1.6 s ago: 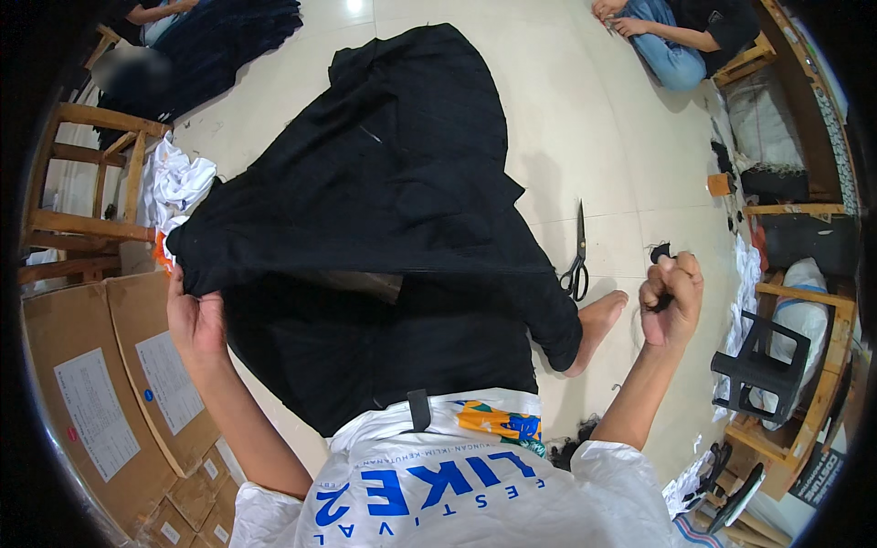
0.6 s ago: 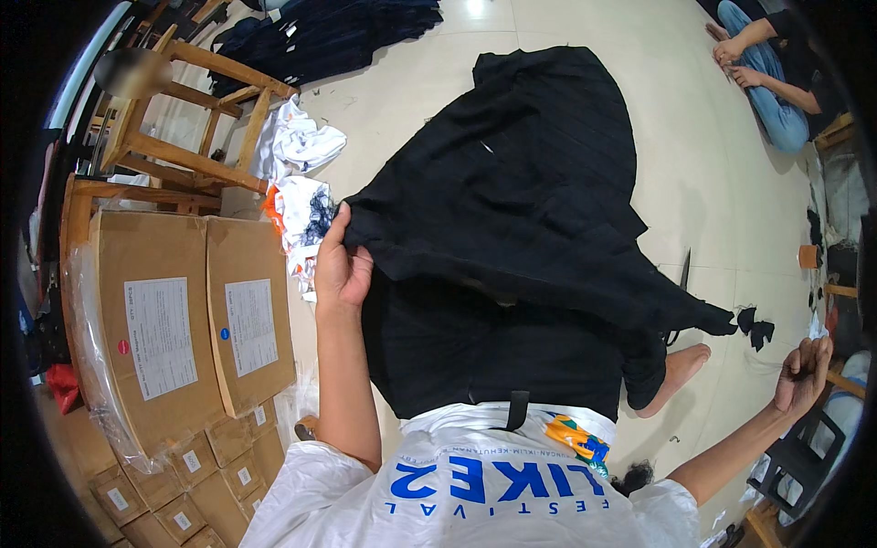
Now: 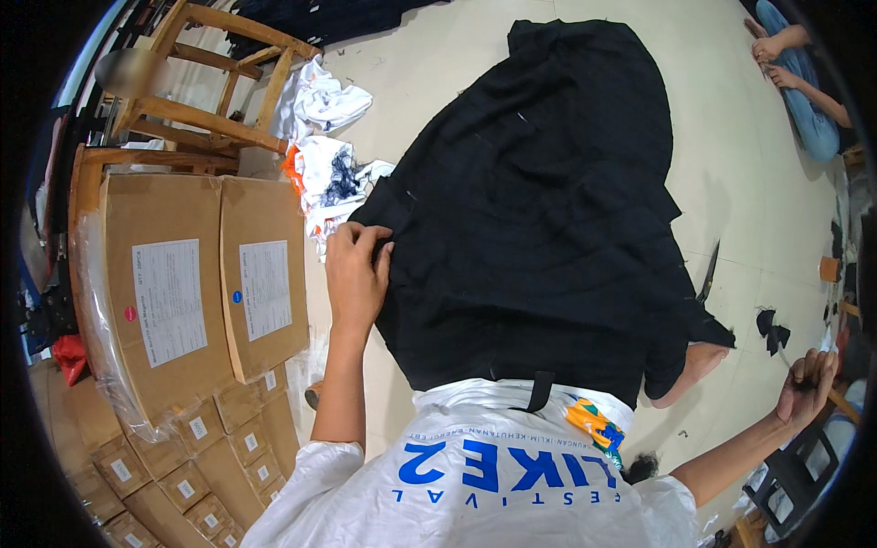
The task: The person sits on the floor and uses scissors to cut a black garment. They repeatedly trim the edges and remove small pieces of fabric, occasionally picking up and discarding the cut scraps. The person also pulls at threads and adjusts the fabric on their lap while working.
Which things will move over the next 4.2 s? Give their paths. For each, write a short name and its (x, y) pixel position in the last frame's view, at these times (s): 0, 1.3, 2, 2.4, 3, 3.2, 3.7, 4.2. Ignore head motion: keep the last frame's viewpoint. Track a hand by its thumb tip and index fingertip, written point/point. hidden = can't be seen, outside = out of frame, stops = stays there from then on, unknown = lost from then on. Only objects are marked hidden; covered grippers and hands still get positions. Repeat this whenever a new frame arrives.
large black fabric piece: (541, 205) (512, 183) (503, 188) (514, 187) (516, 186) (519, 178) (522, 155) (526, 135)
black fabric strip: hidden hidden hidden hidden (304, 221) (337, 220) (296, 196) (290, 211)
wad of black thread: (803, 385) (803, 405) hidden hidden hidden (648, 382) (709, 371) hidden
left hand: (387, 242)/(380, 232) (237, 182)/(247, 178) (248, 151)/(256, 153) (262, 137)/(273, 141) (303, 186)/(300, 173) (344, 232)/(339, 219) (267, 184)/(276, 181) (264, 156)/(285, 146)
right hand: (827, 365)/(821, 374) (821, 387)/(819, 383) (797, 498)/(795, 496) (790, 499)/(785, 500) (596, 419)/(608, 416) (642, 402)/(634, 408) (733, 347)/(729, 349) (734, 438)/(733, 436)

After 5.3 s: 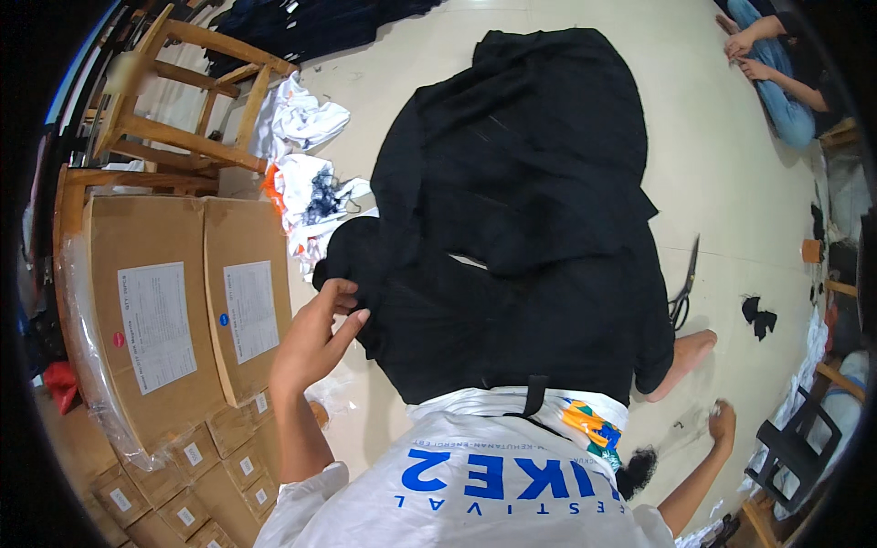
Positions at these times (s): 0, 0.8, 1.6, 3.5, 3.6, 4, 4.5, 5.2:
black tailor scissors: (687, 286) (687, 286) (687, 286) (686, 264) (692, 252) (439, 349) (406, 332) (425, 294)
black fabric strip: (349, 304) hidden hidden (357, 325) (361, 319) (359, 304) (350, 305) (342, 345)
wad of black thread: hidden (665, 342) (695, 397) hidden hidden hidden hidden hidden
left hand: (366, 315)/(352, 292) (644, 319)/(646, 321) (552, 236)/(560, 214) (365, 293)/(367, 300) (366, 293)/(367, 301) (354, 285)/(356, 288) (348, 283)/(348, 287) (317, 288)/(320, 289)
right hand: (713, 416)/(718, 399) (680, 386)/(677, 358) (701, 385)/(696, 379) (681, 293)/(680, 285) (677, 290)/(678, 277) (433, 369)/(475, 389) (397, 353)/(439, 367) (442, 332)/(466, 339)

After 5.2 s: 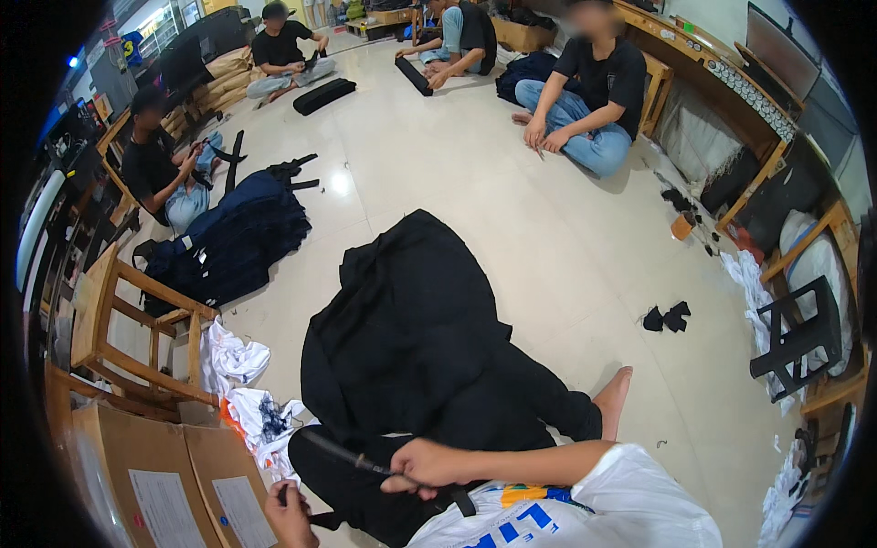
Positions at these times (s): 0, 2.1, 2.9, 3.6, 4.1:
black tailor scissors: (367, 464) (536, 356) stops
black fabric strip: (326, 521) (276, 300) (280, 324) (414, 387) (359, 166)
left hand: (291, 483)/(293, 484) (100, 71)/(92, 87) (162, 184)/(174, 179) (294, 388)/(295, 383) (331, 394)/(310, 388)
right hand: (387, 483)/(408, 483) (424, 399)/(419, 396) (472, 363)/(467, 372) (445, 392)/(469, 389) (375, 206)/(386, 197)

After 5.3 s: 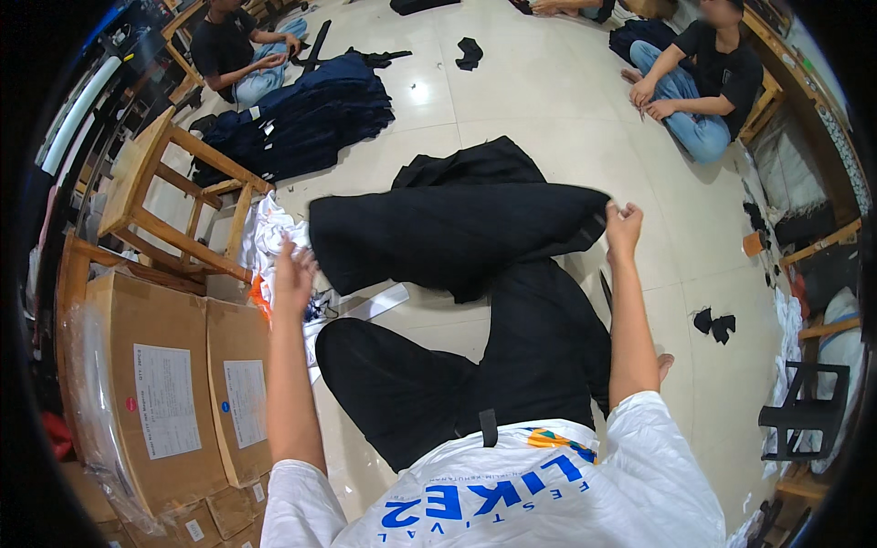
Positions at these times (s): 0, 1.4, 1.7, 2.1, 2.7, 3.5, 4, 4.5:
large black fabric piece: (459, 230) (443, 199) (426, 136) (516, 184) (530, 223) (535, 240) (535, 244) (540, 245)
black tailor scissors: (606, 288) (606, 288) (606, 288) (606, 288) (606, 288) (628, 317) (642, 334) (681, 324)
left hand: (286, 236)/(297, 240) (291, 153)/(297, 135) (223, 63)/(235, 46) (268, 224)/(281, 209) (365, 282)/(373, 276) (530, 333)/(524, 293) (552, 331)/(556, 321) (547, 344)/(561, 340)
right hand: (613, 200)/(624, 200) (569, 240)/(563, 228) (630, 99)/(623, 80) (702, 208)/(697, 183) (656, 296)/(651, 271) (615, 337)/(621, 327) (643, 375)/(647, 367) (639, 374)/(640, 374)

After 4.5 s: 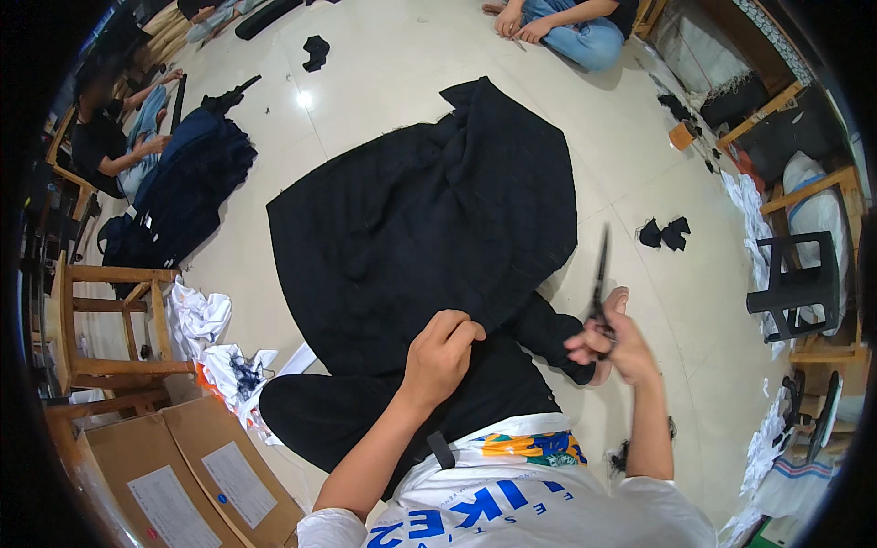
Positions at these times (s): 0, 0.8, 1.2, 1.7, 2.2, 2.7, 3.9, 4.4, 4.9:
large black fabric piece: (425, 233) (413, 228) (413, 228) (411, 228) (395, 226) (396, 230) (398, 235) (399, 234) (402, 229)
black tailor scissors: (599, 299) (554, 247) (549, 253) (545, 264) (485, 386) (484, 370) (479, 358) (480, 357) (592, 267)
left hand: (464, 341)/(476, 335) (441, 290)/(471, 271) (433, 296)/(446, 276) (432, 274)/(460, 264) (409, 268)/(449, 256) (420, 280)/(449, 262) (430, 288)/(463, 277) (433, 290)/(466, 281) (418, 290)/(432, 278)
right hand: (586, 333)/(590, 331) (506, 265)/(528, 261) (504, 269)/(523, 266) (507, 287)/(523, 286) (498, 429)/(509, 432) (487, 402)/(501, 411) (486, 393)/(501, 402) (490, 392)/(504, 402) (586, 277)/(598, 292)

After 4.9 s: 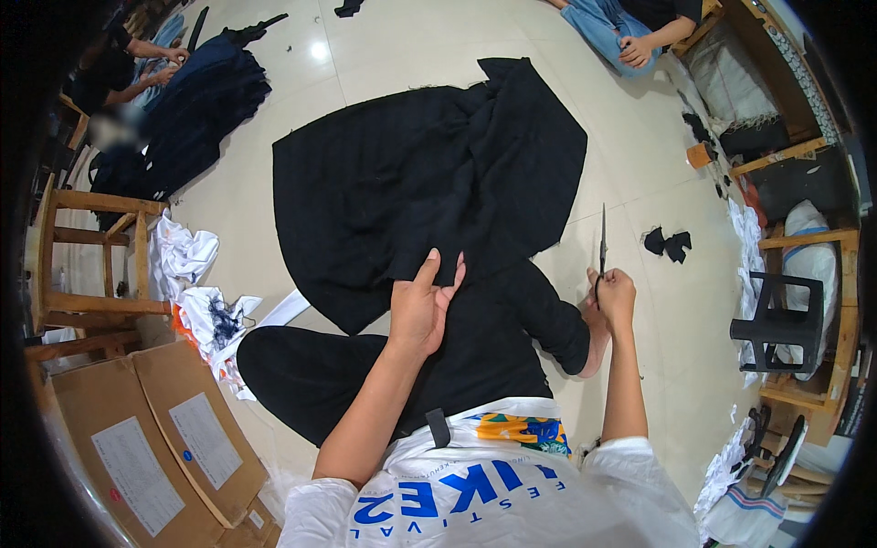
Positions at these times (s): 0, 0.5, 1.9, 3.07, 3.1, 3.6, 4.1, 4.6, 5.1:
large black fabric piece: (425, 185) (433, 183) (435, 186) (439, 242) (439, 243) (446, 242) (438, 242) stops
left hand: (432, 251)/(446, 242) (449, 262)/(459, 261) (294, 193)/(288, 200) (504, 328)/(501, 289) (503, 330)/(500, 288) (498, 333)/(493, 293) (499, 333)/(496, 305) (497, 332)/(495, 304) (512, 364)/(511, 328)
right hand: (591, 269)/(600, 286) (582, 263)/(596, 274) (542, 237)/(527, 243) (517, 324)/(517, 321) (519, 322)/(517, 320) (507, 305)/(502, 306) (518, 299)/(510, 304) (516, 331)/(515, 325) (512, 326)/(511, 327)

